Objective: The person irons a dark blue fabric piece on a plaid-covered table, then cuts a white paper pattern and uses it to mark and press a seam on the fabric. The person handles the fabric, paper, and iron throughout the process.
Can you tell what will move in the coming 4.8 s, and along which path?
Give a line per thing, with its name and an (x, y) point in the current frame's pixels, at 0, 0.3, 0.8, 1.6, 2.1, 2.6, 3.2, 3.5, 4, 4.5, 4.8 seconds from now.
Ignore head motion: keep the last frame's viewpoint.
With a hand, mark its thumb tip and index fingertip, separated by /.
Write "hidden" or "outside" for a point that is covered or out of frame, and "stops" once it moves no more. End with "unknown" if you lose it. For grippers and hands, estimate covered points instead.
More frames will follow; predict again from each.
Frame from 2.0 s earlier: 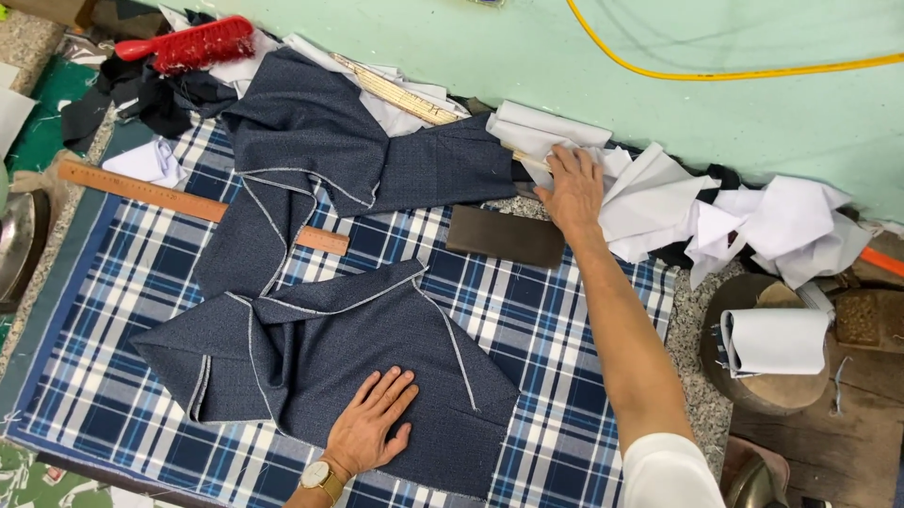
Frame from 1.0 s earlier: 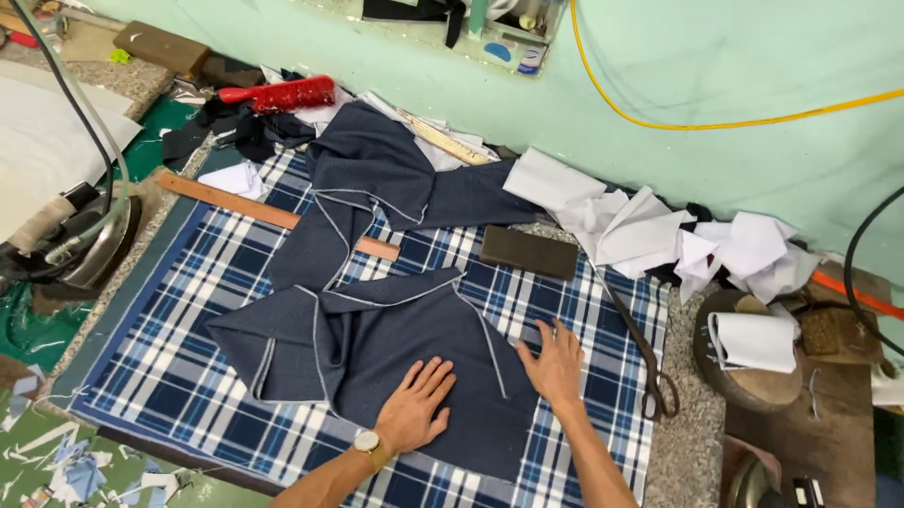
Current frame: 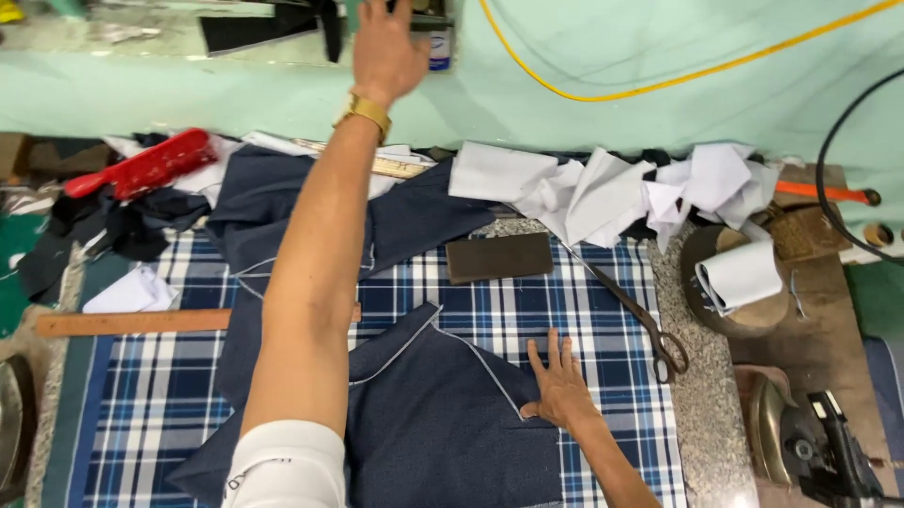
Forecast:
dark blue fabric piece: (417, 416) (417, 416) (417, 416) (390, 406) (360, 366) (340, 406) stops
white rectangular sheet: hidden hidden (540, 328) (626, 440) (613, 438) (570, 438) (602, 428) (605, 428) (608, 418) (559, 434) (539, 442)
left hand: (429, 39)/outside (432, 53)/(399, 1) (529, 396)/(534, 359) (532, 490)/(527, 472) (345, 435)/(342, 431) (508, 469)/(500, 461) (536, 433)/(537, 436) (539, 437)/(543, 446) (541, 446)/(537, 432) (495, 439)/(479, 429) (455, 459)/(453, 452)
right hand: (523, 416)/(530, 339) (523, 415)/(530, 340) (517, 407)/(531, 338) (656, 465)/(668, 458) (637, 449)/(627, 443) (566, 464)/(587, 444) (642, 450)/(646, 441) (589, 464)/(601, 446) (673, 422)/(667, 418) (657, 446)/(664, 434) (623, 491)/(603, 484)

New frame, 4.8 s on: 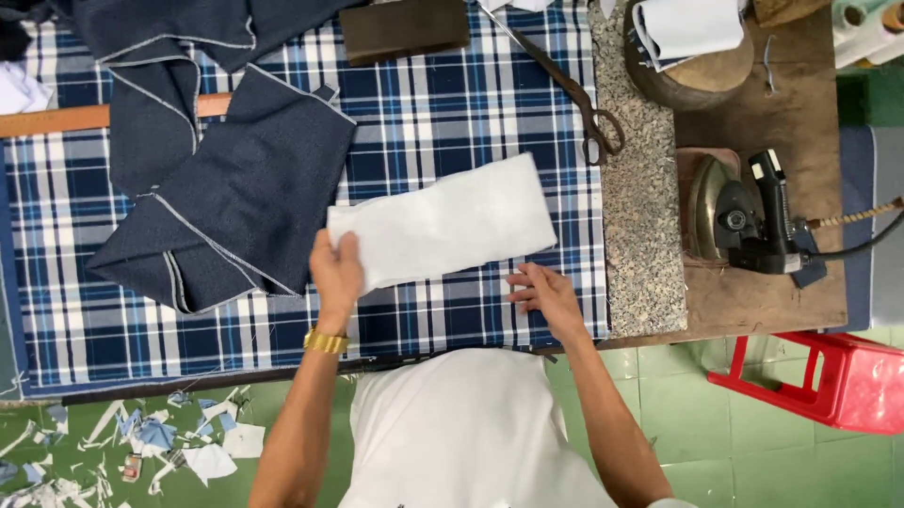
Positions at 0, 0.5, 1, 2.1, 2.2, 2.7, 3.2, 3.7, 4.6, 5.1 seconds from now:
white rectangular sheet: (444, 223) (417, 236) (419, 227) (415, 180) (425, 195) (416, 218) (425, 211) (445, 218) (403, 144) (423, 213)
left hand: (353, 238)/(353, 234) (339, 239)/(344, 235) (372, 235)/(373, 234) (316, 195)/(317, 195) (320, 211)/(323, 215) (330, 233)/(325, 242) (330, 230)/(330, 238) (355, 236)/(350, 234) (331, 230)/(328, 195) (406, 275)/(425, 233)
right hand: (530, 265)/(517, 267) (486, 251)/(472, 273) (483, 204)/(471, 192) (536, 181)/(547, 162) (538, 205)/(547, 187) (514, 202)/(522, 203) (521, 199)/(531, 192) (523, 205)/(531, 189) (450, 141)/(457, 130) (574, 213)/(576, 200)

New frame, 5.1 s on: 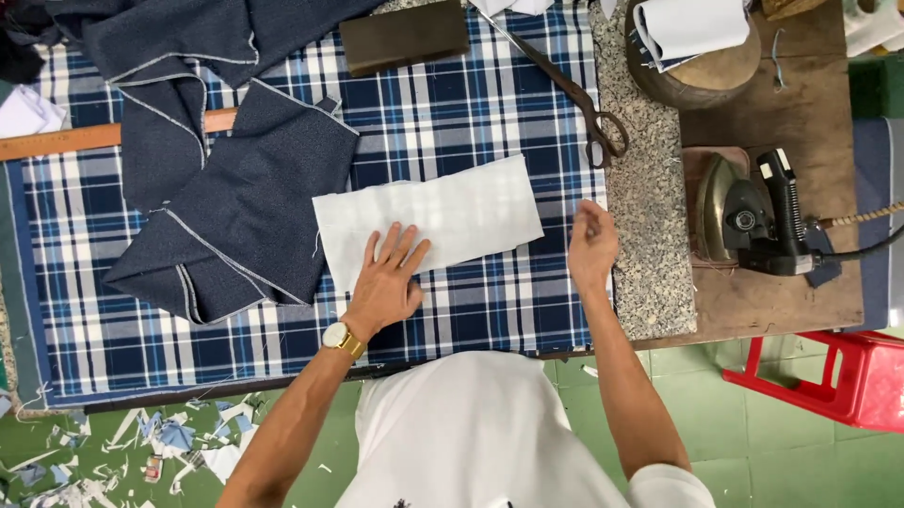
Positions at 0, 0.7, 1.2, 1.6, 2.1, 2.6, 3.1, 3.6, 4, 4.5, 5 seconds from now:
large dark tailor's scissors: (582, 100) (582, 100) (580, 102) (592, 151) (577, 317) (560, 310) (555, 296) (556, 300) (556, 293) (551, 277) (546, 259)
left hand: (413, 283)/(430, 241) (486, 236)/(482, 194) stops
right hand: (580, 217)/(581, 203) (497, 218)/(507, 182) (599, 151)/(599, 142) (600, 192)/(605, 168) (595, 357)/(572, 356) (560, 347)/(565, 331) (549, 334)/(559, 320) (550, 338)/(559, 323) (554, 331)/(555, 319) (546, 315)/(550, 305) (540, 291)/(542, 289)

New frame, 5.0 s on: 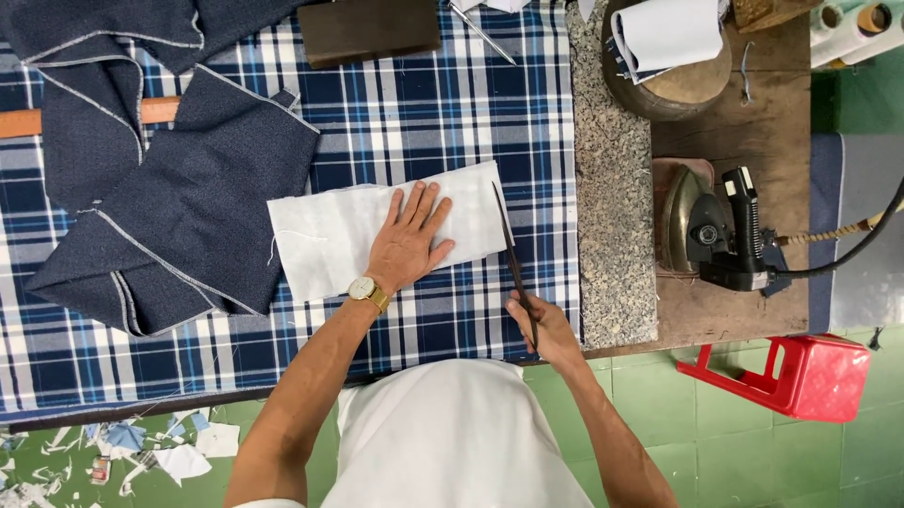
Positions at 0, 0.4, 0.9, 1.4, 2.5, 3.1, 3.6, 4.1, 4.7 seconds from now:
white rectangular sheet: (390, 230) (390, 230) (390, 230) (390, 230) (430, 215) (373, 221) hidden hidden hidden
large dark tailor's scissors: (516, 271) (514, 266) (510, 252) (569, 168) (558, 155) stops
left hand: (456, 242)/(450, 199) (455, 243)/(452, 200) (455, 243)/(450, 199) (397, 205)/(392, 164) (341, 229)/(326, 180) (349, 204)/(350, 170) unknown
right hand: (509, 303)/(511, 299) (508, 299)/(507, 301) (499, 283)/(500, 280) (558, 206)/(577, 195) (442, 216)/(435, 203) (350, 237)/(359, 187) unknown

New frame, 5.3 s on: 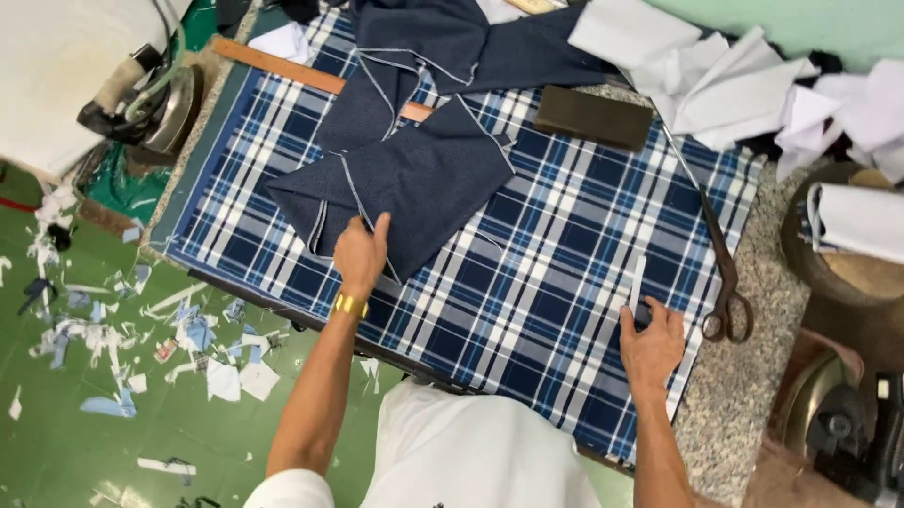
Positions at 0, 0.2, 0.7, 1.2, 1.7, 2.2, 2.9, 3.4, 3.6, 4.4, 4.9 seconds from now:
dark blue fabric piece: (395, 190) (397, 189) (410, 182) (476, 230) (487, 241) (476, 235) (466, 228) (473, 157) (496, 123) (453, 226) (453, 226)
narrow white strip: (637, 282) (637, 282) (643, 293) (657, 284) (670, 295) stops
left hand: (385, 217)/(366, 226) (386, 201)/(366, 213) (438, 191)/(431, 193) (528, 335)/(534, 327) (490, 321)/(500, 311) (456, 287)/(464, 284) (414, 246)/(425, 237) (376, 126)/(374, 120) (342, 113)/(339, 111) (388, 275)/(392, 264) (527, 290)/(539, 259)
right hand: (627, 308)/(648, 300) (620, 313)/(637, 310) (639, 322)/(646, 319) (664, 297)/(675, 294) (588, 330)/(609, 329) (590, 343)/(599, 351) (601, 302)/(594, 293) (690, 172)/(686, 159) (726, 189)/(721, 172) (567, 339)/(574, 327) (570, 313)/(582, 295)

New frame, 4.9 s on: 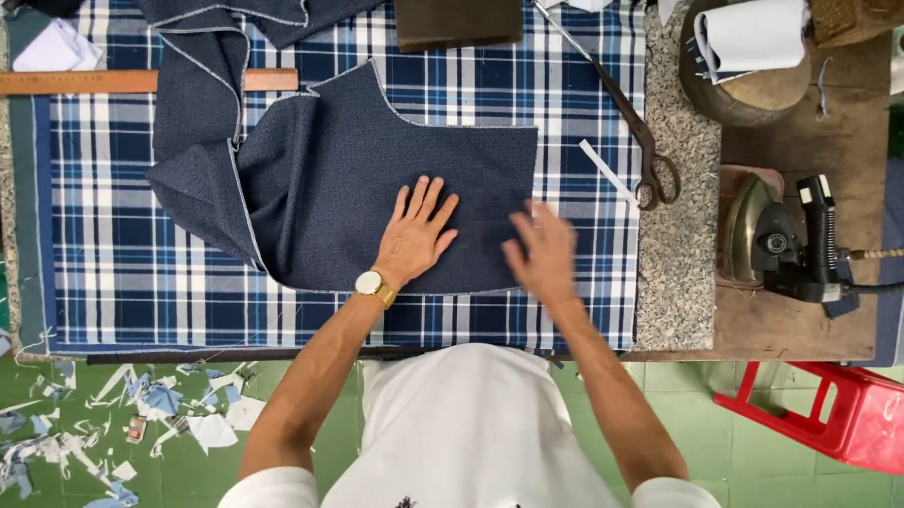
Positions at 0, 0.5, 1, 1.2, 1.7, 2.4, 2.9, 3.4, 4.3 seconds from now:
narrow white strip: (609, 174) (602, 169) (589, 195) (576, 238) (555, 263) (565, 263) (601, 286) (575, 285) (587, 198)
narrow white strip: hidden hidden hidden hidden hidden (545, 249) (530, 94) stops
left hand: (458, 230)/(457, 194) (512, 262)/(524, 236) (521, 274)/(529, 263) (515, 272)/(521, 263) (534, 278)/(536, 270) (541, 244)/(539, 246) (538, 81)/(537, 62) (530, 177)/(528, 140) (440, 256)/(421, 225)
right hand: (508, 235)/(512, 213) (613, 191)/(621, 179) (596, 212)/(603, 208) (571, 249)/(575, 244) (548, 275)/(549, 262) (566, 278)/(567, 267) (605, 289)/(598, 283) (591, 293)/(583, 290) (791, 207)/(806, 213)

